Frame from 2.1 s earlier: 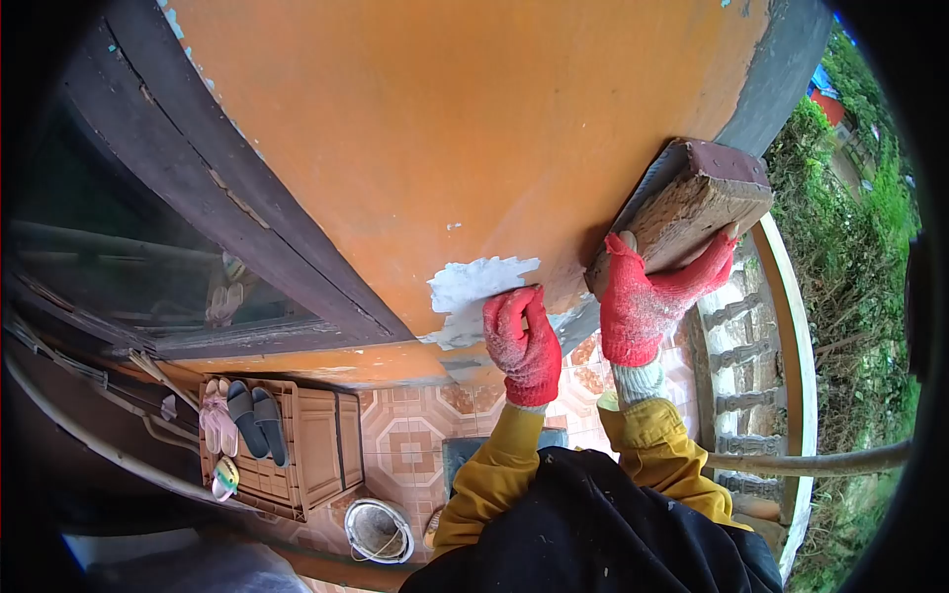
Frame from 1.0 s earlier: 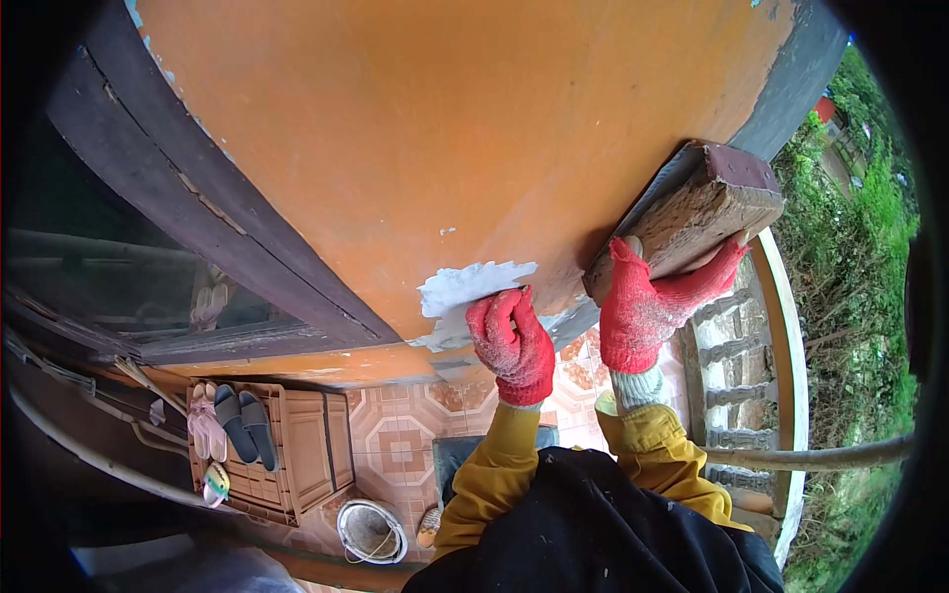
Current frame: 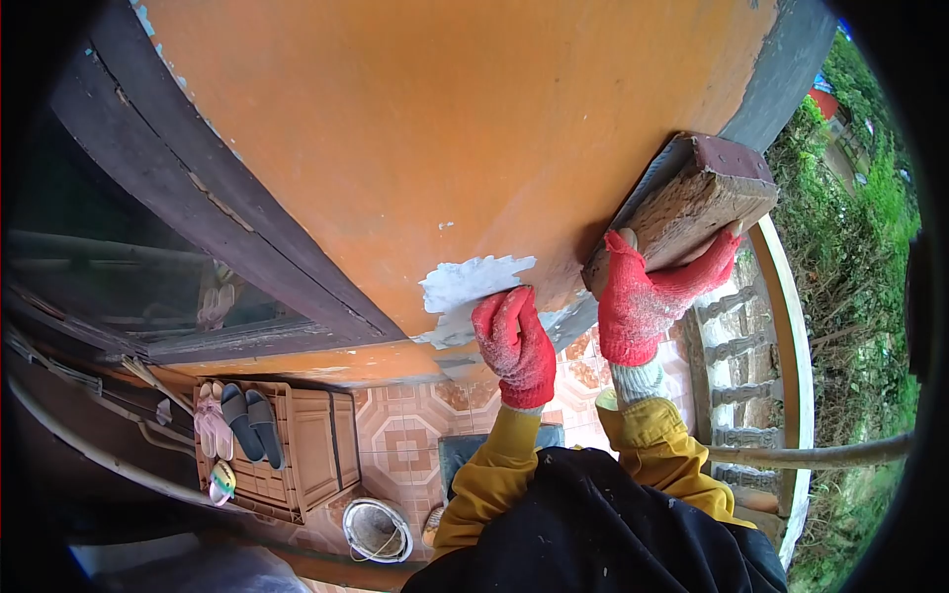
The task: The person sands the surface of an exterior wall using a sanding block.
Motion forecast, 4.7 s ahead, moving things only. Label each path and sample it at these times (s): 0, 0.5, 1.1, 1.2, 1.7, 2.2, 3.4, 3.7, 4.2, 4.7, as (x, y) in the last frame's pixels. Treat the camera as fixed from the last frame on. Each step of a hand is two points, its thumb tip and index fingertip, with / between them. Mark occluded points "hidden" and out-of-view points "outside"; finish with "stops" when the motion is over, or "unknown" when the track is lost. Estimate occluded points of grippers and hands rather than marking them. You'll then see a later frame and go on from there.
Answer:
wooden sanding block with maroon sandpaper: (688, 200) (666, 206) (484, 311) (552, 239) (622, 194) (574, 293) (438, 315) (437, 316) (452, 296) (418, 242)
left hand: (526, 299)/(522, 290) (493, 335)/(486, 328) (378, 351)/(368, 338) (376, 349)/(368, 336) (403, 328)/(386, 316) (401, 347)/(386, 334) (437, 343)/(394, 317) (456, 336)/(390, 313) (494, 295)/(418, 313) (463, 251)/(390, 249)
right hand: (600, 236)/(731, 223) (579, 248)/(701, 226) (488, 338)/(493, 323) (517, 289)/(571, 262) (547, 254)/(642, 216) (521, 342)/(598, 301) (463, 371)/(489, 322) (480, 365)/(494, 320) (530, 354)/(525, 328) (533, 317)/(522, 318)

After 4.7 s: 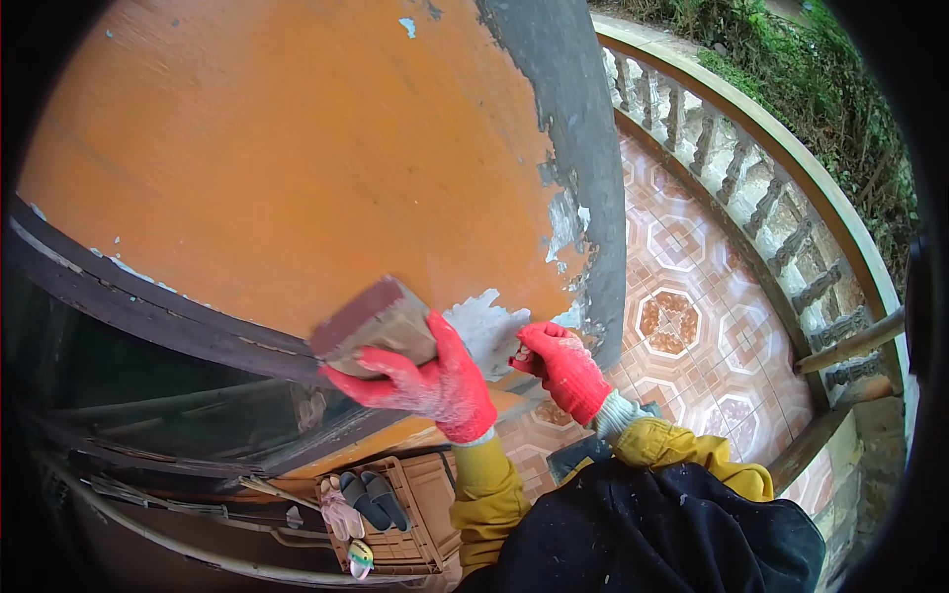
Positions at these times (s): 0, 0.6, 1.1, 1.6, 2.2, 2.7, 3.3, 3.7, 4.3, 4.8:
wooden sanding block with maroon sandpaper: (375, 328) (329, 314) (360, 310) (388, 318) (384, 321) (334, 313) (316, 310) (295, 323) (465, 334) (472, 345)
left hand: (424, 314)/(344, 345) (385, 302)/(298, 332) (414, 297)/(340, 324) (436, 308)/(371, 338) (429, 309)/(361, 333) (406, 294)/(313, 320) (380, 290)/(284, 318) (357, 297)/(255, 339) (494, 329)/(450, 341) (512, 346)/(478, 344)
right hand: (527, 329)/(523, 334) (500, 316)/(497, 332) (501, 317)/(496, 334) (501, 316)/(497, 331) (503, 308)/(496, 323) (505, 322)/(521, 292) (505, 313)/(511, 304) (557, 288)/(563, 284) (519, 328)/(519, 336) (553, 343)/(553, 339)

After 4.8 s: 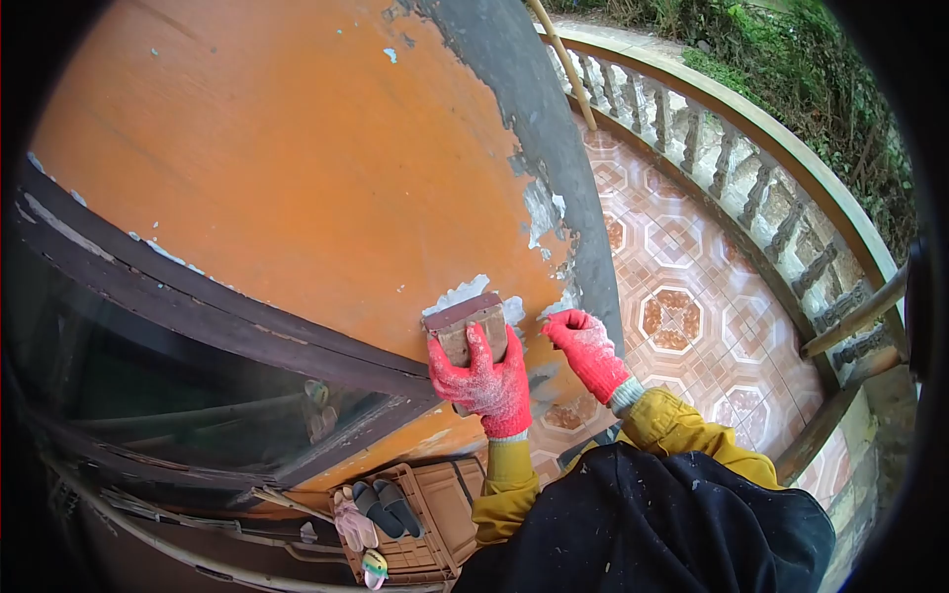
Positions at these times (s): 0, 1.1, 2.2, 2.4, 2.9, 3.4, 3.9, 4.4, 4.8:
wooden sanding block with maroon sandpaper: (467, 328) (480, 337) (489, 341) (489, 338) (481, 334) (485, 344) (485, 333) (503, 338) (510, 332)
left hand: (505, 330)/(472, 324) (513, 347)/(450, 339) (449, 392)/(412, 383) (494, 369)/(457, 352) (487, 358)/(462, 338) (491, 366)/(472, 351) (495, 357)/(471, 342) (509, 360)/(487, 346) (517, 355)/(495, 341)
right hand: (546, 327)/(546, 325) (509, 382)/(517, 332) (489, 402)/(504, 326) (495, 399)/(509, 326) (485, 392)/(497, 326) (492, 407)/(502, 338) (491, 403)/(502, 326) (509, 399)/(517, 331) (516, 396)/(524, 329)

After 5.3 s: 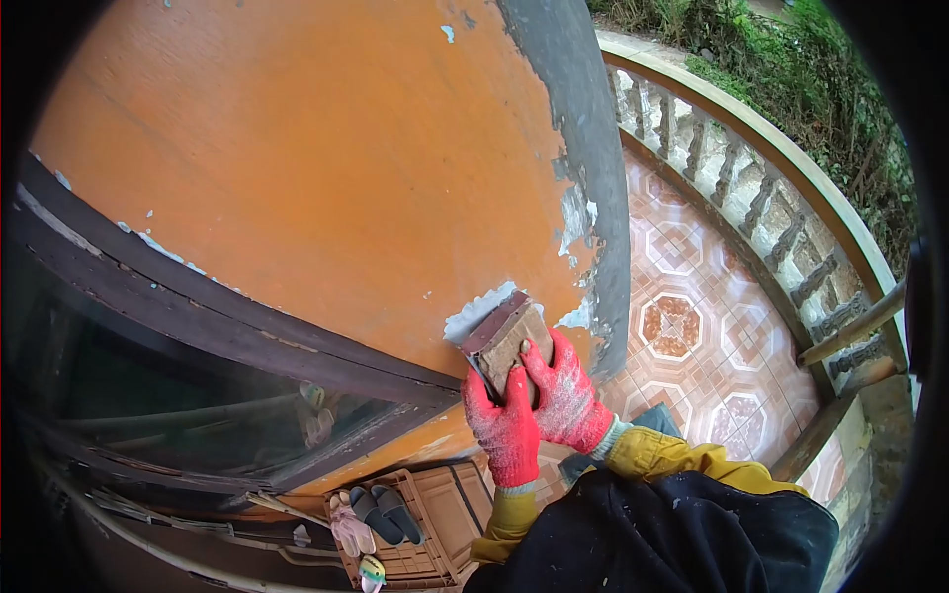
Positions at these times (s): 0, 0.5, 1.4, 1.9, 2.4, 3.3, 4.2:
wooden sanding block with maroon sandpaper: (506, 339) (517, 340) (513, 330) (519, 343) (515, 296) (535, 306) (601, 288)
left hand: (515, 368)/(486, 350) (520, 369)/(492, 352) (390, 320)/(317, 329) (389, 284)/(303, 310) (389, 287)/(313, 305) (384, 297)/(315, 308) (382, 303)/(317, 313)
right hand: (506, 413)/(519, 343) (512, 399)/(528, 346) (507, 387)/(523, 332) (510, 399)/(524, 340) (500, 373)/(523, 302) (525, 355)/(543, 312) (575, 332)/(612, 281)

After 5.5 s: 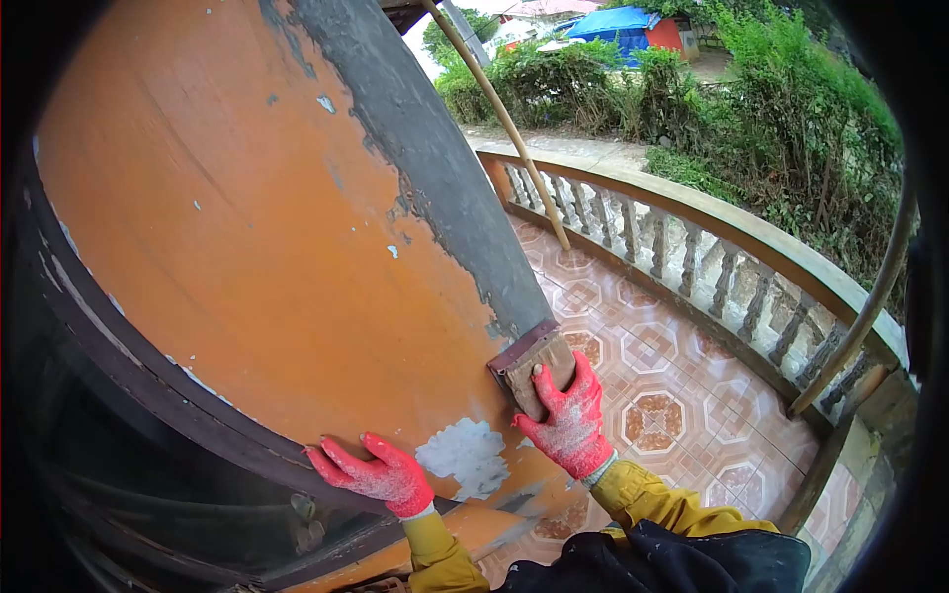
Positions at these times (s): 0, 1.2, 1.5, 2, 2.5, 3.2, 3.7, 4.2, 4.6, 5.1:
wooden sanding block with maroon sandpaper: (532, 366) (533, 417) (524, 435) (511, 423) (488, 460) (484, 461) (480, 460) (482, 454) (484, 461) (480, 447)
right hand: (520, 420)/(534, 369) (530, 462)/(533, 428) (528, 476)/(526, 441) (504, 473)/(512, 434) (496, 509)/(493, 465) (488, 507)/(486, 465) (484, 513)/(484, 462) (490, 501)/(487, 461) (489, 508)/(486, 461) (484, 499)/(486, 453)

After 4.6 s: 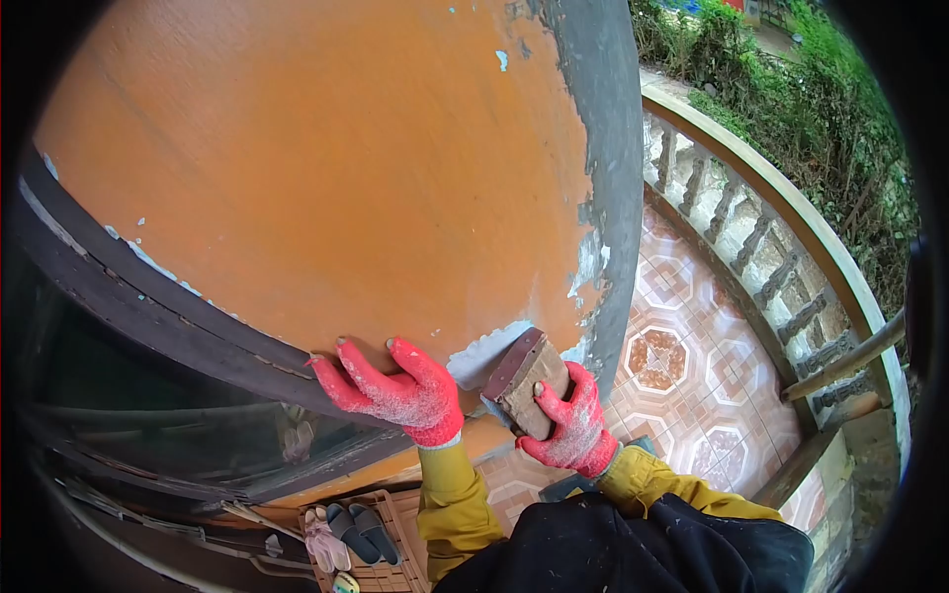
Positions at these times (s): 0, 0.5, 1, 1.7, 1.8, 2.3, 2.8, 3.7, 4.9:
wooden sanding block with maroon sandpaper: (525, 380) (527, 362) (568, 383) (581, 373) (579, 368) (561, 347) (591, 359) (605, 315) (614, 312)
left hand: (389, 341)/(335, 341) (392, 342)/(336, 342) (394, 340)/(338, 340) (392, 337)/(334, 335) (396, 343)/(338, 340) (394, 343)/(334, 341) (397, 337)/(339, 335) (407, 309)/(332, 315) (380, 300)/(310, 327)
right hand: (520, 437)/(533, 381) (519, 426)/(539, 373) (566, 430)/(573, 389) (574, 414)/(587, 375) (570, 413)/(584, 374) (551, 391)/(572, 360) (573, 396)/(593, 360) (592, 354)/(615, 322) (621, 334)/(629, 315)

